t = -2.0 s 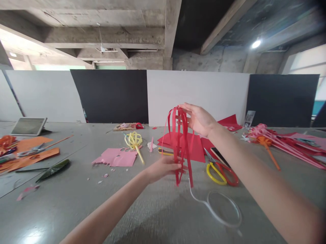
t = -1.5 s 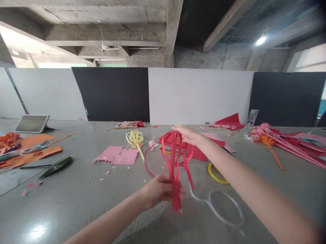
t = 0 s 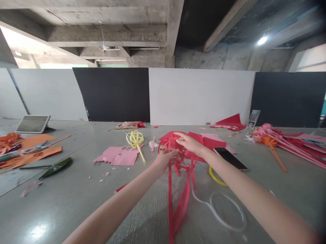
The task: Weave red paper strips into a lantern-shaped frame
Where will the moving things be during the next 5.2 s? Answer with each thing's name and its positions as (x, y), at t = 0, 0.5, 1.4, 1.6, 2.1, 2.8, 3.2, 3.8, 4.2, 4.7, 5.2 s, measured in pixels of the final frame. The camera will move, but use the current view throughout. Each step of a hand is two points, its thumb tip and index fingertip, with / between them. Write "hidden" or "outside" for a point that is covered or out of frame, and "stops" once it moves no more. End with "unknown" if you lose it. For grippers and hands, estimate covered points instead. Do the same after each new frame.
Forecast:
red paper strip lantern frame: (178, 166) (177, 166) (174, 171) (175, 170) (177, 174) (180, 172) (180, 173) (182, 173) (186, 172) stops
white tape roll: (228, 211) (228, 211) (228, 211) (228, 211) (230, 220) (233, 215) (235, 213) (232, 213) (232, 213) (231, 213) (229, 211)
left hand: (180, 151)/(178, 153) (177, 157)/(176, 159) (172, 188)/(176, 195) (172, 188)/(176, 193) (168, 199)/(171, 199) (186, 204)/(184, 200) (176, 191)/(174, 192) (185, 197)/(185, 197) (195, 189)/(195, 189) (194, 182)/(191, 181) (188, 192)/(180, 185)
right hand: (176, 140)/(173, 133) (176, 147)/(176, 135) unknown

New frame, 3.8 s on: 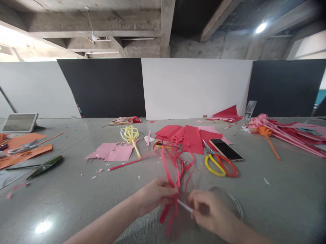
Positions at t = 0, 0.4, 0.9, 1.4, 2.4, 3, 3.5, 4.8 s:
left hand: (179, 190)/(178, 190) (188, 182)/(188, 182) (188, 175)/(186, 174) (182, 185)/(174, 179) (185, 201)/(185, 191) (185, 202)/(187, 194) (187, 202)/(184, 191) (187, 200)/(187, 212)
right hand: (197, 213)/(203, 218) (197, 214)/(201, 220) (196, 231)/(211, 231) (198, 208)/(202, 197) (192, 204)/(193, 187) (192, 207)/(192, 191) (193, 204)/(193, 193) (192, 203)/(192, 206)

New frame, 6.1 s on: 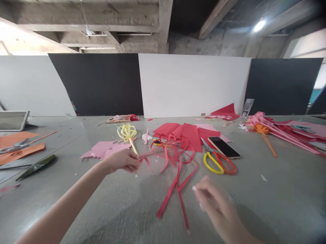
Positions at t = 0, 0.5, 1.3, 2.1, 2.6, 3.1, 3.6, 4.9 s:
white tape roll: (226, 201) (216, 206) (218, 206) (221, 200) (223, 201) (224, 201) (224, 201) (220, 208)
left hand: (141, 165)/(139, 168) (129, 169)/(120, 169) (178, 170)/(175, 172) (163, 182)/(168, 188) (166, 194)/(166, 200) (171, 187)/(167, 192) (157, 192)/(164, 191) (193, 204)/(193, 201)
right hand: (198, 192)/(198, 199) (198, 187)/(197, 193) (202, 179)/(201, 186) (189, 202)/(186, 208) (191, 202)/(188, 207) (192, 203)/(188, 207) (192, 205)/(189, 208) (200, 176)/(194, 168)

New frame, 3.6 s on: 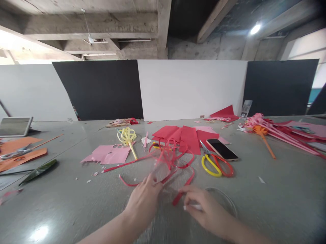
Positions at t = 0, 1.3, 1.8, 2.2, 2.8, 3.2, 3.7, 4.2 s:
white tape roll: (220, 203) (215, 211) (215, 209) stops
left hand: (154, 195)/(162, 194) (190, 207)/(190, 204) (177, 165)/(178, 166) (162, 158)/(168, 159) (161, 169)/(167, 173) (154, 168)/(155, 172) (156, 167)/(172, 160) (164, 175)/(169, 167)
right hand: (189, 207)/(185, 211) (196, 178)/(191, 171) (198, 178)/(193, 173) (197, 180)/(191, 176) (194, 181)/(189, 177) (195, 182)/(190, 178) (195, 181)/(190, 177) (194, 179)/(190, 173)

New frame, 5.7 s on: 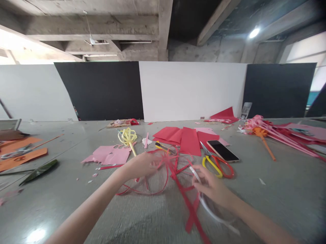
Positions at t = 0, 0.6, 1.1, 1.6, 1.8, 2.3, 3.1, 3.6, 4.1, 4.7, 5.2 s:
red paper strip lantern frame: (166, 173) (165, 174) (163, 174) (164, 174) (164, 174) (162, 174) (155, 176) (157, 175) (154, 175) (158, 172) (158, 172)
white tape roll: (217, 207) (216, 206) (215, 206) (216, 205) (216, 205) (215, 205) (217, 199) (214, 191) (216, 195) (212, 192) (200, 179)
left hand: (157, 169)/(162, 167) (167, 173)/(167, 175) (161, 181)/(164, 178) unknown
right hand: (196, 183)/(192, 173) (195, 186)/(191, 176) (196, 188)/(190, 176) (195, 188)/(190, 177) (195, 190)/(189, 178) (195, 185)/(191, 172) (216, 175)/(211, 154) (221, 166)/(220, 149) (223, 168)/(221, 149) (229, 168)/(229, 143) (228, 160)/(228, 140)

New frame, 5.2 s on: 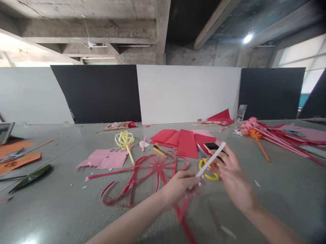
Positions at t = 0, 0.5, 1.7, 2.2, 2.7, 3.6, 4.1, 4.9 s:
red paper strip lantern frame: (155, 176) (155, 176) (155, 176) (157, 175) (159, 175) (154, 134) (158, 141) (166, 154)
white tape roll: (196, 183) (185, 178) (210, 186) (236, 190) (234, 193) (234, 194) (240, 200) (240, 200)
left hand: (202, 178)/(207, 185) (188, 163)/(189, 172) (213, 188)/(215, 206) unknown
right hand: (222, 163)/(222, 143) (211, 165)/(207, 170) unknown

